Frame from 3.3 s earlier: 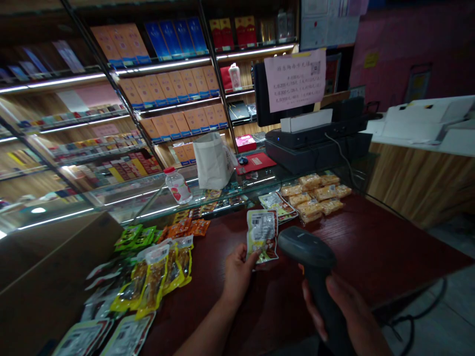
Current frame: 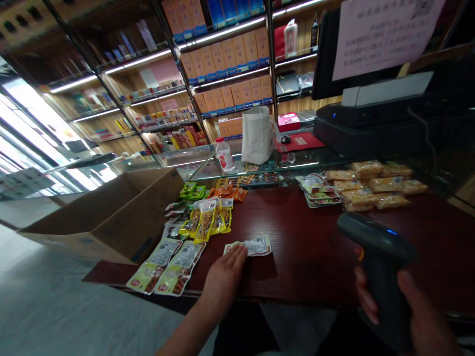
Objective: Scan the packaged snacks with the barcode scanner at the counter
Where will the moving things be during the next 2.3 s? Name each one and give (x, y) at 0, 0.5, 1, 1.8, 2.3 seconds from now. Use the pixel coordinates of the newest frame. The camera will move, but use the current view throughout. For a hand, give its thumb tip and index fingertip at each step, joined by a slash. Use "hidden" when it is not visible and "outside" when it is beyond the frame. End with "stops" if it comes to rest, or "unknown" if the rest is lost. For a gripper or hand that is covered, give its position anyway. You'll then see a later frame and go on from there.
black handheld barcode scanner: (380, 255) (374, 255) (371, 250) (329, 253) (343, 251)
pale green snack pouch: (249, 247) (264, 255) (278, 226) (283, 220) (286, 218)
left hand: (235, 265)/(248, 250) (252, 263)/(251, 239) (272, 235)/(266, 233) (279, 237)/(274, 238) (283, 231)/(276, 231)
right hand: (385, 270)/(363, 265) (386, 265)/(359, 255) (382, 259)/(356, 251) (337, 266)/(319, 271) (354, 260)/(333, 265)

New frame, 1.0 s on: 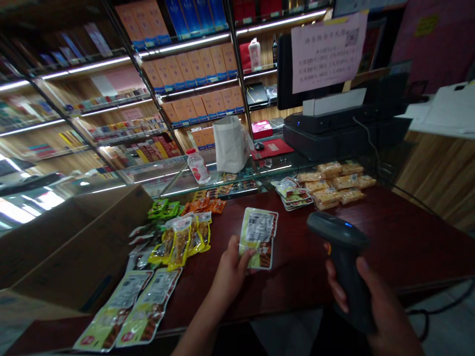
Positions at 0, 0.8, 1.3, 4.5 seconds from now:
black handheld barcode scanner: (341, 249) (307, 259) (319, 254) (324, 250)
pale green snack pouch: (258, 238) (263, 232) (264, 229) (290, 188)
pale green snack pouch: (148, 307) (148, 307) (148, 307) (211, 278)
left hand: (254, 249)/(247, 248) (261, 249)/(256, 251) (264, 242)/(258, 242) (211, 274)/(208, 263)
right hand: (350, 256)/(329, 252) (314, 271)/(300, 280) (328, 262)/(312, 270) (332, 262)/(315, 261)

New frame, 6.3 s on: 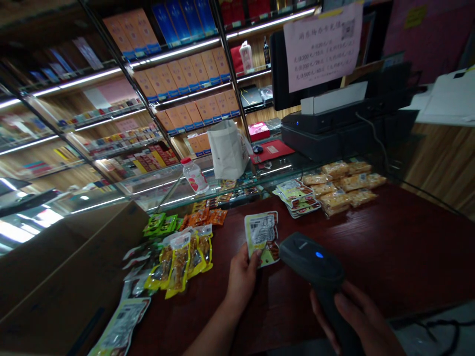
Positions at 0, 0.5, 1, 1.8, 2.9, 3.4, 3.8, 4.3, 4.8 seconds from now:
black handheld barcode scanner: hidden (327, 282) (395, 267) (401, 265) hidden hidden (349, 277) (353, 279) (347, 283)
pale green snack pouch: (262, 238) (262, 238) (297, 241) (321, 231) (315, 230) stops
pale green snack pouch: (120, 328) (120, 328) (120, 328) (120, 328) (120, 336) (124, 315) (242, 306) (244, 317) (259, 297)
left hand: (261, 250)/(263, 246) (261, 249)/(261, 243) (298, 249)/(295, 243) (324, 242)/(325, 235) (142, 328)/(125, 321) (132, 341)/(138, 318) (258, 320)/(254, 285) (236, 329)/(228, 304) (247, 305)/(245, 308)

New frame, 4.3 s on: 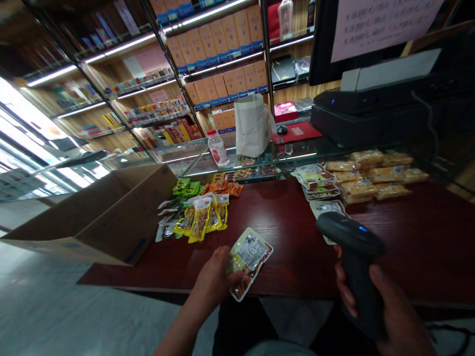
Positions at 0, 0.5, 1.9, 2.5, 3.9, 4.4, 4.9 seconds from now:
black handheld barcode scanner: (355, 253) (347, 255) (360, 250) (409, 253) hidden (329, 220) (325, 219)
pale green snack pouch: (249, 261) (264, 246) (288, 230) (338, 217) (324, 209) stops
yellow-edged snack packet: (200, 219) (200, 219) (200, 219) (200, 219) (200, 219) (191, 218) (232, 207)
left hand: (240, 273)/(235, 256) (252, 257)/(250, 259) (280, 245)/(274, 250) (320, 214)/(314, 214) (201, 230)/(189, 228) (191, 233)/(183, 230) (233, 225)/(232, 220)
right hand: (362, 264)/(340, 265) (356, 270)/(332, 265) (373, 263)/(347, 260) (416, 264)/(383, 256) unknown

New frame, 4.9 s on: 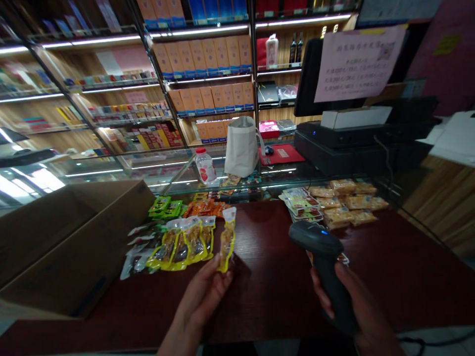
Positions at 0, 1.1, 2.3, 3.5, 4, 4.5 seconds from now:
black handheld barcode scanner: (321, 255) (310, 259) (415, 263) hidden (351, 254) (344, 257)
yellow-edged snack packet: (227, 240) (261, 246) (295, 257) (276, 212) stops
left hand: (225, 259)/(224, 253) (268, 262)/(256, 265) (298, 273)/(286, 273) (278, 222)/(261, 217) (202, 242)/(187, 237) (197, 241)/(186, 240)
right hand: (331, 262)/(311, 262) (315, 270)/(303, 279) (423, 273)/(394, 266) unknown

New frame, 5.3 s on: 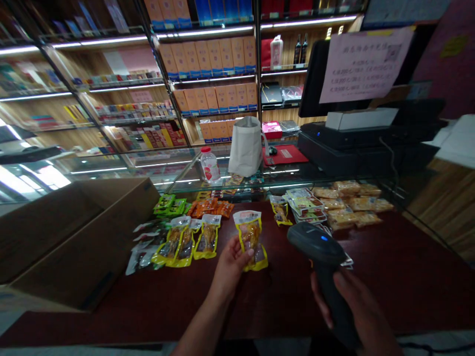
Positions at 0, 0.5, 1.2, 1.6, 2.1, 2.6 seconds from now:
black handheld barcode scanner: (321, 259) (308, 256) (305, 254) (332, 252) (348, 257) (353, 262)
yellow-edged snack packet: (251, 240) (257, 240) (256, 240) (261, 220) (266, 211) (267, 213)
left hand: (256, 251)/(250, 236) (262, 252)/(252, 254) (262, 251)/(254, 253) (264, 224)/(256, 225) (268, 212)/(260, 208) (257, 229)/(247, 214)
right hand: (329, 271)/(314, 277) (313, 263)/(300, 273) (309, 263)/(298, 271) (338, 257)/(322, 267) (354, 269)/(333, 276) (360, 279)/(338, 283)

